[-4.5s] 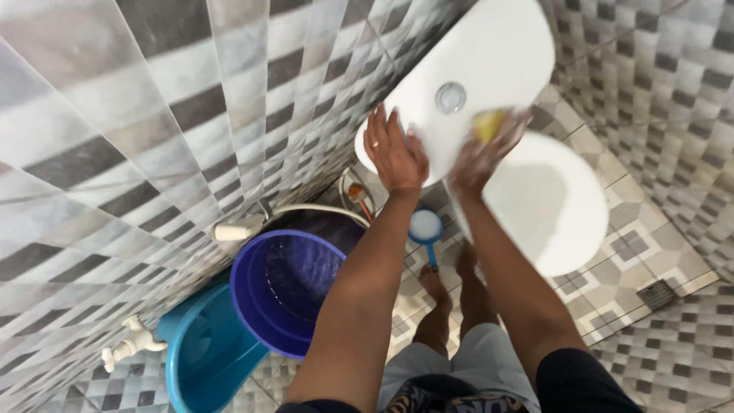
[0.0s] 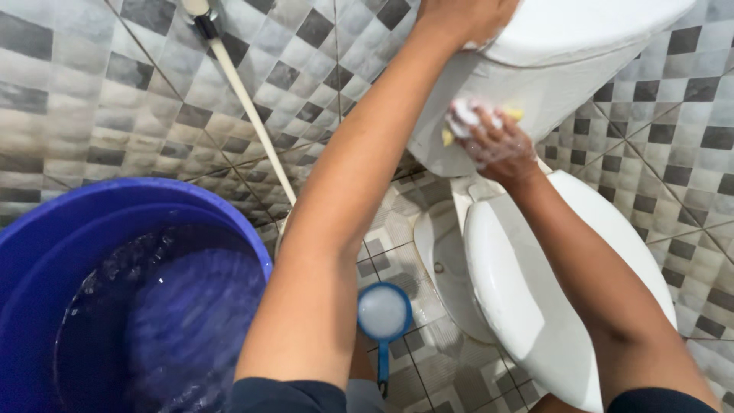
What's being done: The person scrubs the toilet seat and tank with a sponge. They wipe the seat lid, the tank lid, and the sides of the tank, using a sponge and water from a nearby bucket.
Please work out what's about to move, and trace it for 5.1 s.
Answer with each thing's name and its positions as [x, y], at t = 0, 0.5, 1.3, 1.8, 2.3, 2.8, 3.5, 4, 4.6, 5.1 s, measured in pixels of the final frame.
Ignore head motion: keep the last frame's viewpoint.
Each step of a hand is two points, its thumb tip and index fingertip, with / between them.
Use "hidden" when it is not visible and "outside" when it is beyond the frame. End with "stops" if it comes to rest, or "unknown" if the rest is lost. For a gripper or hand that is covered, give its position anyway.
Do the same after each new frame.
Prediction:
soapy yellow sponge: [476, 122] [486, 149] [557, 123] [540, 130] [627, 69] [618, 69] outside [625, 27] hidden hidden
right hand: [468, 142]/[451, 122] [472, 168]/[465, 145] [542, 120]/[585, 119] [517, 138]/[560, 117] [633, 78]/[632, 75] [626, 73]/[603, 79] outside [637, 16]/[614, 32] [557, 74]/[534, 82] [559, 26]/[537, 32]

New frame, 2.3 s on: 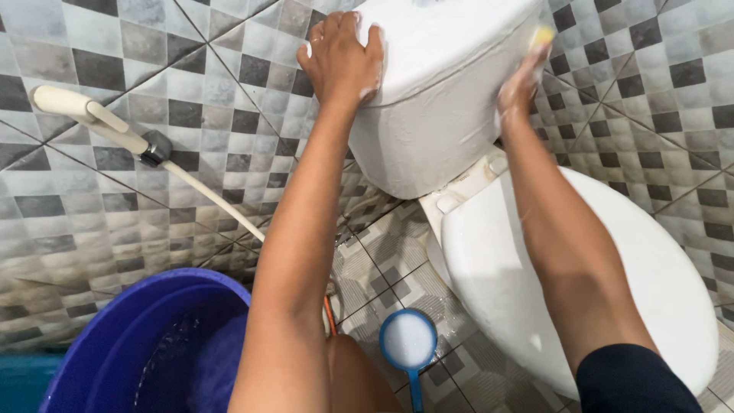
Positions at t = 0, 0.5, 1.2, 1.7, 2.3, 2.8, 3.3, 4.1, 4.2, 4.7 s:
soapy yellow sponge: [540, 40] [537, 40] outside [516, 6] hidden hidden [468, 39] [467, 45] [458, 59] [482, 91]
left hand: [375, 29]/[355, 19] [373, 32]/[351, 17] [407, 29]/[363, 8] [426, 11]/outside [408, 15]/outside [405, 12]/outside [400, 19]/outside [403, 16]/outside stops
right hand: [543, 49]/[553, 41] [541, 43]/[530, 52] outside outside/[511, 12] [478, 64]/[463, 76] [458, 24]/[445, 33] [486, 40]/[468, 45] [482, 41]/[460, 45] [472, 49]/[453, 60] [491, 87]/[469, 98]

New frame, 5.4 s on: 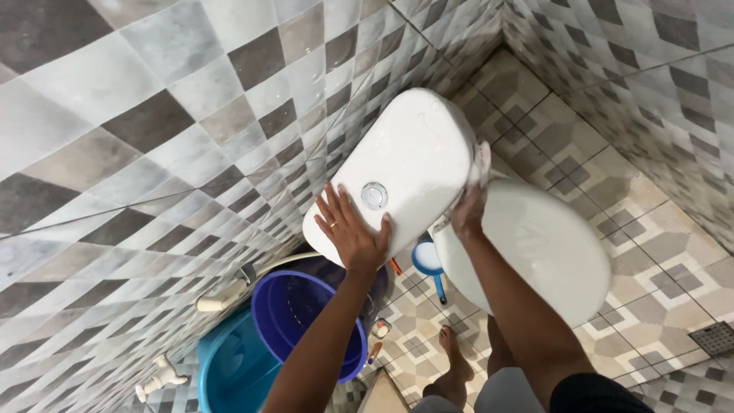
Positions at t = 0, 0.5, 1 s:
soapy yellow sponge: [477, 166] [403, 92] [385, 121]
left hand: [387, 216]/[337, 187] [379, 217]/[337, 194] [363, 227]/[340, 202]
right hand: [474, 169]/[466, 150] [377, 106]/[389, 95] [382, 157]/[380, 146]

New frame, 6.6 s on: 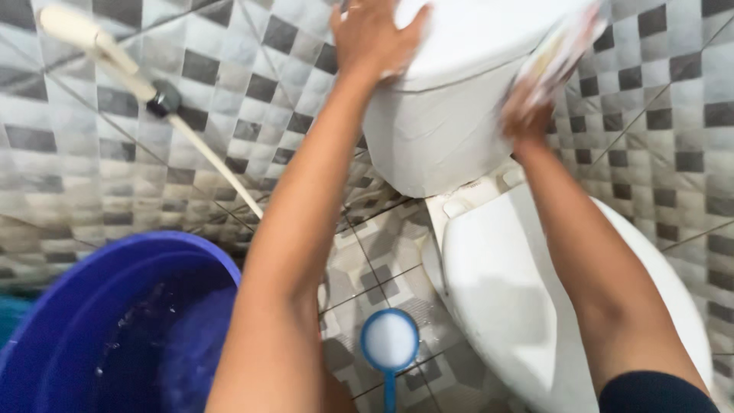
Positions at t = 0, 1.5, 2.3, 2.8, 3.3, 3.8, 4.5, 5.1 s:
soapy yellow sponge: [553, 57] [533, 56] [482, 103] [448, 142] [448, 139] [500, 107] outside outside
left hand: [429, 10]/outside [386, 38]/[380, 12] unknown
right hand: [532, 66]/[551, 50] [553, 43]/[550, 29] [466, 109]/[512, 94] [436, 140]/[466, 133] [435, 145]/[478, 125] [495, 108]/[480, 111] outside [488, 5]/outside

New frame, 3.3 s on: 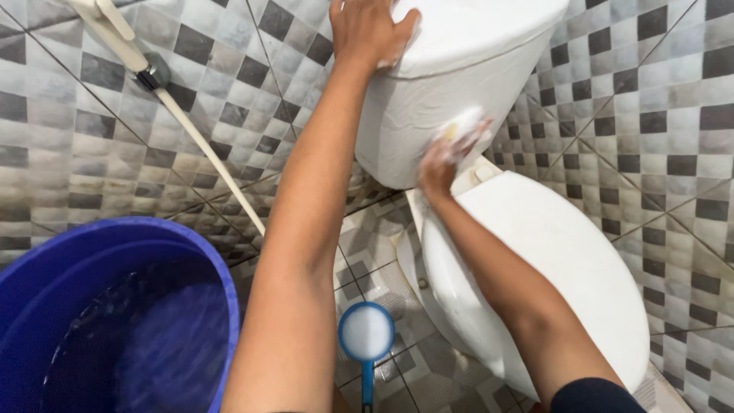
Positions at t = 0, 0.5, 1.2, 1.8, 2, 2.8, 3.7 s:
soapy yellow sponge: [458, 128] [505, 102] outside outside [482, 17] [473, 20] outside
left hand: [418, 13]/outside [417, 15]/outside outside outside outside outside outside
right hand: [445, 134]/[487, 116] [502, 101]/[485, 106] outside outside [454, 38]/[477, 10] [456, 34]/[470, 34] outside

